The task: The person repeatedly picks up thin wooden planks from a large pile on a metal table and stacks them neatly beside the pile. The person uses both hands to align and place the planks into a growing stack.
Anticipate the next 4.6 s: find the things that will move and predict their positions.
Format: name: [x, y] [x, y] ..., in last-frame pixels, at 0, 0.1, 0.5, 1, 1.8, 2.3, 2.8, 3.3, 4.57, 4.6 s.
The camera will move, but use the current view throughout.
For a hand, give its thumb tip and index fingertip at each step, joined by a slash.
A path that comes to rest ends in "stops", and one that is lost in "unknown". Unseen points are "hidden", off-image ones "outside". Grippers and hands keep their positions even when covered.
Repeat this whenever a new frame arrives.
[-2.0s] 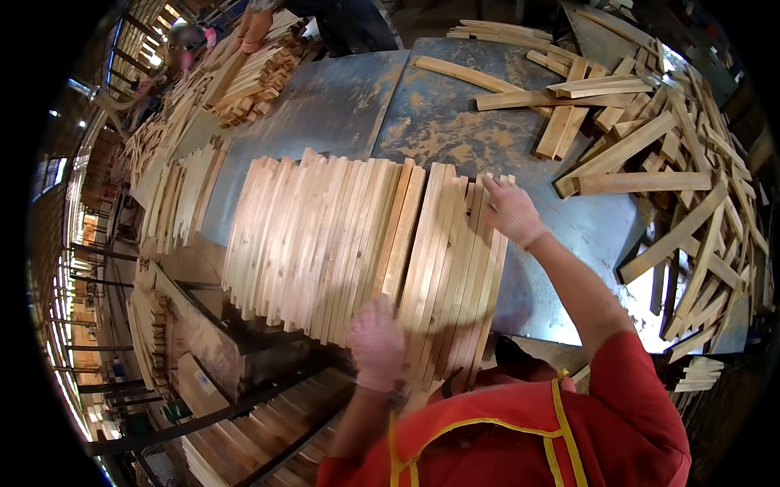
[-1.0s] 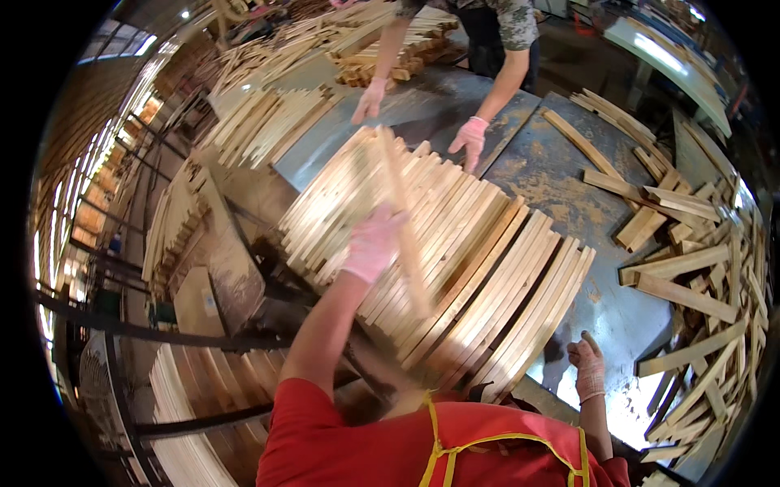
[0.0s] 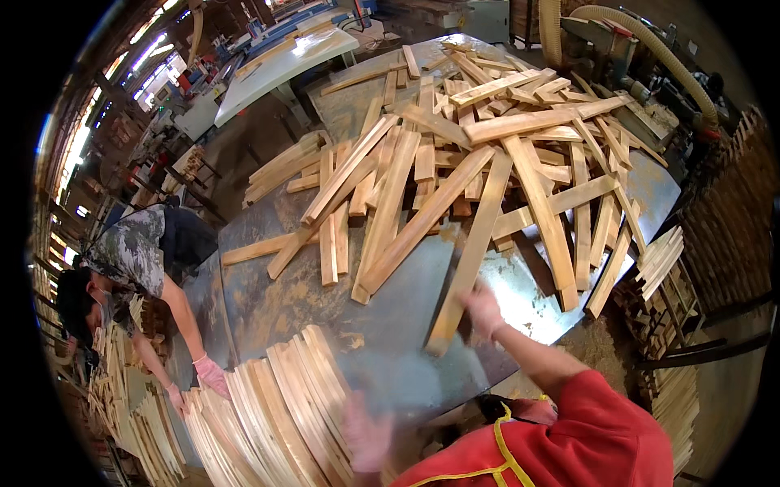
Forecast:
tan wooden plank: [473, 250] [455, 286] [433, 341] [328, 405] [325, 409] [325, 409] [325, 409] hidden hidden hidden
pale wooden plank: [542, 213] [542, 213] [508, 177] [392, 369] [338, 434] [268, 442] [256, 437] stops
tan wooden plank: [427, 219] [427, 219] [427, 219] [427, 219] [427, 219] [348, 347] [287, 441] [287, 441] hidden hidden
light brown wooden plank: [542, 119] [542, 119] [542, 119] [542, 119] [542, 119] [542, 119] [542, 119] [407, 272] [346, 392] [346, 392]
left hand: [387, 417]/[353, 397] [425, 401]/[388, 378] [437, 396]/[409, 371] [387, 436]/[343, 431] [336, 449]/[330, 442] [285, 454]/[264, 453] [394, 425]/[359, 411] outside [364, 481]/[345, 466] [350, 480]/[329, 465]
right hand: [458, 298]/[460, 282] [459, 314]/[463, 295] [545, 233]/[553, 208] [404, 398]/[409, 369] [365, 381]/[334, 366] [401, 352]/[394, 327] [385, 331]/[376, 318] [405, 296]/[408, 285] [353, 419]/[344, 398] [362, 424]/[345, 399]

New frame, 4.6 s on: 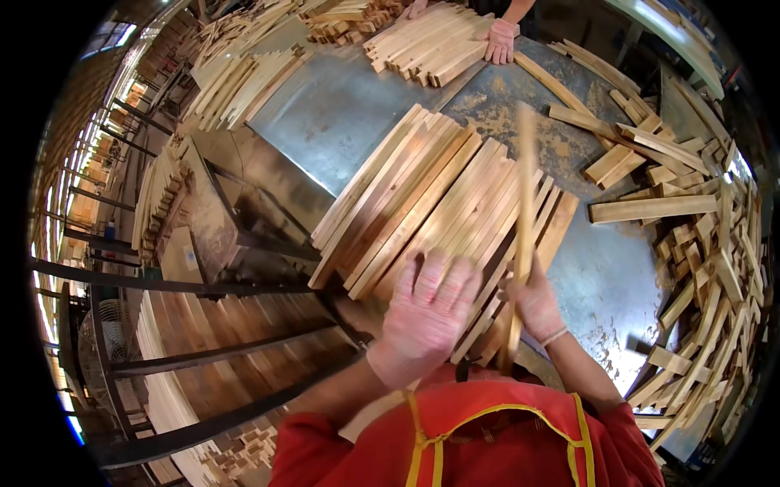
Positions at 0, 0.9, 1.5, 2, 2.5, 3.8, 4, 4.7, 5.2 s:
pale wooden plank: [362, 170] [362, 170] [362, 170] [362, 171] [353, 156] [321, 135] [321, 135] hidden hidden
light brown wooden plank: [545, 250] [525, 269] [528, 268] [490, 256] [480, 216] [407, 195] [407, 195] hidden hidden
thin tan wooden plank: [524, 237] [369, 209] [370, 204] [370, 193] [355, 170] hidden hidden hidden hidden
tan wooden plank: hidden hidden hidden hidden [703, 280] [667, 312] [627, 272] [414, 177] [411, 194]
yellowish wooden plank: hidden hidden hidden hidden hidden hidden hidden [704, 322] [671, 290]
left hand: [467, 316]/[479, 285] [400, 239]/[392, 201] [493, 293]/[488, 266] [404, 262]/[382, 221] [406, 233]/[383, 190] [466, 303]/[479, 270] [486, 296]/[490, 257] [400, 224]/[400, 189] [549, 301]/[567, 261]
right hand: [505, 282]/[515, 249] [527, 258]/[538, 246] [528, 268]/[532, 255] [488, 267]/[498, 256] [454, 235]/[471, 247] [653, 301]/[664, 315] [587, 282]/[606, 279] [625, 320]/[632, 318] [643, 291]/[647, 287]

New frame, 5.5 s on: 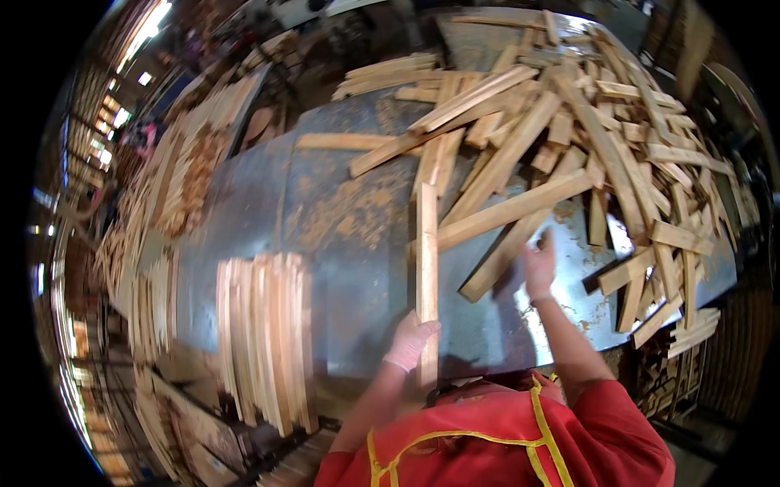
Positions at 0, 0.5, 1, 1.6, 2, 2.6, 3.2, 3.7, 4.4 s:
yellowish wooden plank: [427, 280] [309, 332] [309, 340] [309, 340] [309, 340] hidden hidden hidden hidden
tan wooden plank: [512, 209] [512, 209] [433, 277] [441, 271] [338, 310] [280, 313] [231, 325] [229, 324] hidden
tan wooden plank: [512, 243] [413, 317] [384, 319] [428, 270] [321, 316] [262, 351] [262, 351] hidden hidden
thin brown wooden plank: hidden hidden hidden hidden hidden [376, 316] [315, 337] stops
left hand: [442, 324]/[434, 315] [326, 373]/[307, 356] [396, 336]/[376, 308] [428, 344]/[408, 328] [354, 368]/[337, 357] [312, 376]/[288, 357] [258, 374]/[227, 358] [247, 371]/[224, 355] [287, 318]/[254, 296]
right hand: [521, 243]/[536, 232] [432, 321]/[433, 320] [447, 295]/[447, 263] [418, 336]/[424, 321] [433, 337]/[440, 319] [368, 319]/[379, 320] [279, 439]/[272, 422] [252, 481]/[231, 449] outside

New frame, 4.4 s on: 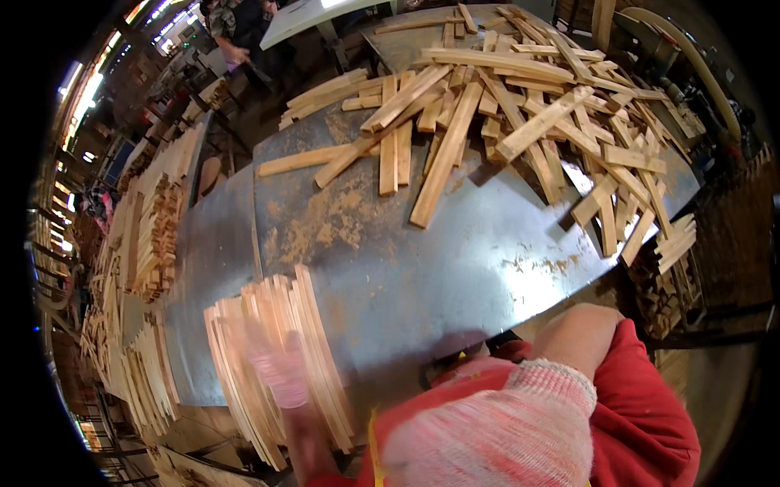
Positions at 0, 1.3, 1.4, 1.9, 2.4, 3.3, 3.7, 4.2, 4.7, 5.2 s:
tan wooden plank: [445, 152] [363, 286] [346, 314] [338, 307] [338, 307] [338, 307] hidden hidden hidden hidden
pale wooden plank: [545, 123] [545, 123] [545, 123] [545, 123] [539, 123] [406, 280] [332, 348] [332, 348] hidden hidden
knotty wooden plank: hidden [427, 221] [427, 221] [427, 221] [427, 221] [462, 238] [474, 249] stops
tan wooden plank: hidden hidden hidden hidden hidden hidden [437, 281] [337, 337] [342, 348] [342, 348]
pale wooden plank: hidden hidden hidden hidden hidden hidden hidden [464, 88] [458, 131] [369, 285]
left hand: [292, 333]/[254, 316] [398, 364]/[379, 351] [376, 391]/[352, 378] [399, 318]/[366, 290] [478, 238]/[466, 203] [425, 360]/[399, 345] [406, 365]/[373, 350] [354, 371]/[319, 360] [463, 300]/[428, 279] [387, 343]/[370, 333]
right hand: outside [456, 413]/[383, 376] [442, 422]/[371, 382] [697, 187]/[685, 45] [625, 78]/[638, 22] [459, 245]/[451, 219] [409, 238]/[408, 231] [495, 134]/[495, 100] [500, 196]/[498, 180] [463, 303]/[456, 275]

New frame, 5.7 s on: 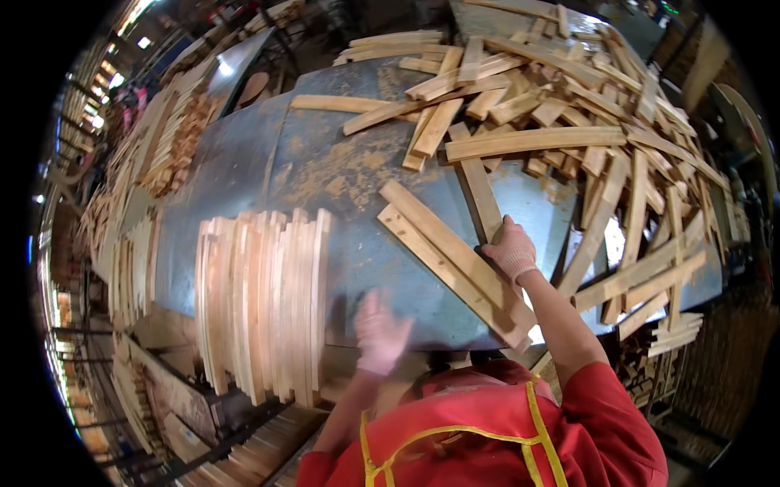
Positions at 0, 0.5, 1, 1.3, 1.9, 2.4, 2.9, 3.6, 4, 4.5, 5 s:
knotty wooden plank: [445, 273] [445, 273] [403, 278] [342, 291] [339, 295] [339, 295] [339, 295] hidden hidden hidden hidden
light brown wooden plank: [453, 252] [400, 271] [336, 303] [330, 295] hidden hidden hidden hidden hidden hidden hidden
brown wooden plank: [481, 195] [384, 258] [321, 298] [320, 298] hidden hidden hidden hidden hidden hidden hidden
tan wooden plank: [536, 142] [536, 142] [536, 142] [536, 142] [442, 268] [415, 272] [348, 287] [337, 294] [337, 294] hidden hidden
tan wooden plank: hidden hidden [663, 279] [663, 279] [663, 279] [638, 267] [413, 273] [354, 295] [354, 295] [354, 295] hidden
golden wooden plank: hidden hidden hidden hidden [590, 188] [590, 188] [590, 188] [577, 223] [539, 199] stops
left hand: [408, 317]/[379, 291] [400, 313]/[390, 302] [355, 341]/[323, 321] [356, 347]/[327, 325] [410, 331]/[387, 292] [396, 340]/[402, 328] [363, 337]/[340, 309] [394, 319]/[374, 289] [467, 303]/[451, 267] [453, 338]/[434, 308] [355, 315]/[333, 288]
right hand: [487, 249]/[505, 227] [415, 326]/[413, 297] [403, 285]/[408, 265] [358, 287]/[359, 269] [585, 230]/[602, 221] [622, 271]/[619, 264] [405, 350]/[405, 339] [564, 213]/[602, 202] [519, 234]/[521, 212] [534, 173]/[531, 156] [386, 286]/[385, 254]

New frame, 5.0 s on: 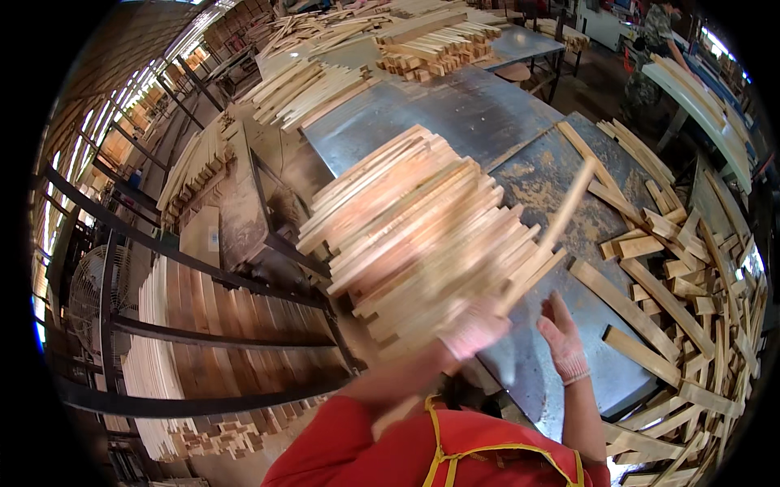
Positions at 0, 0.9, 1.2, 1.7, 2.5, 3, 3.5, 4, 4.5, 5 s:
golden wooden plank: [646, 359] [627, 374] [596, 374] [558, 326] [501, 297] hidden hidden hidden hidden hidden
tan wooden plank: hidden [682, 398] [684, 393] [625, 371] [520, 303] [514, 299] hidden hidden hidden hidden
light brown wooden plank: [622, 307] [622, 307] [622, 307] [622, 307] [600, 299] [514, 312] [517, 316] [517, 316] [517, 316] hidden
pale wooden plank: hidden hidden hidden hidden [698, 339] [698, 339] [698, 339] [624, 342] [532, 321] [528, 317]
tan wooden plank: hidden outside outside outside outside outside outside outside [585, 407] [525, 334]
left hand: [511, 321]/[506, 286] [482, 341]/[500, 304] [538, 384]/[557, 352] [506, 372]/[508, 363] [467, 350]/[477, 319] [470, 360]/[487, 325] [543, 358]/[540, 317] [575, 349]/[574, 331] [479, 355]/[485, 324] [489, 373]/[499, 338]
right hand: [545, 324]/[554, 300] [576, 365]/[580, 358] [669, 376]/[678, 384] [612, 377]/[629, 361] [618, 331]/[628, 317] [500, 345]/[499, 339] outside outside [555, 421]/[564, 404] [577, 337]/[586, 322]

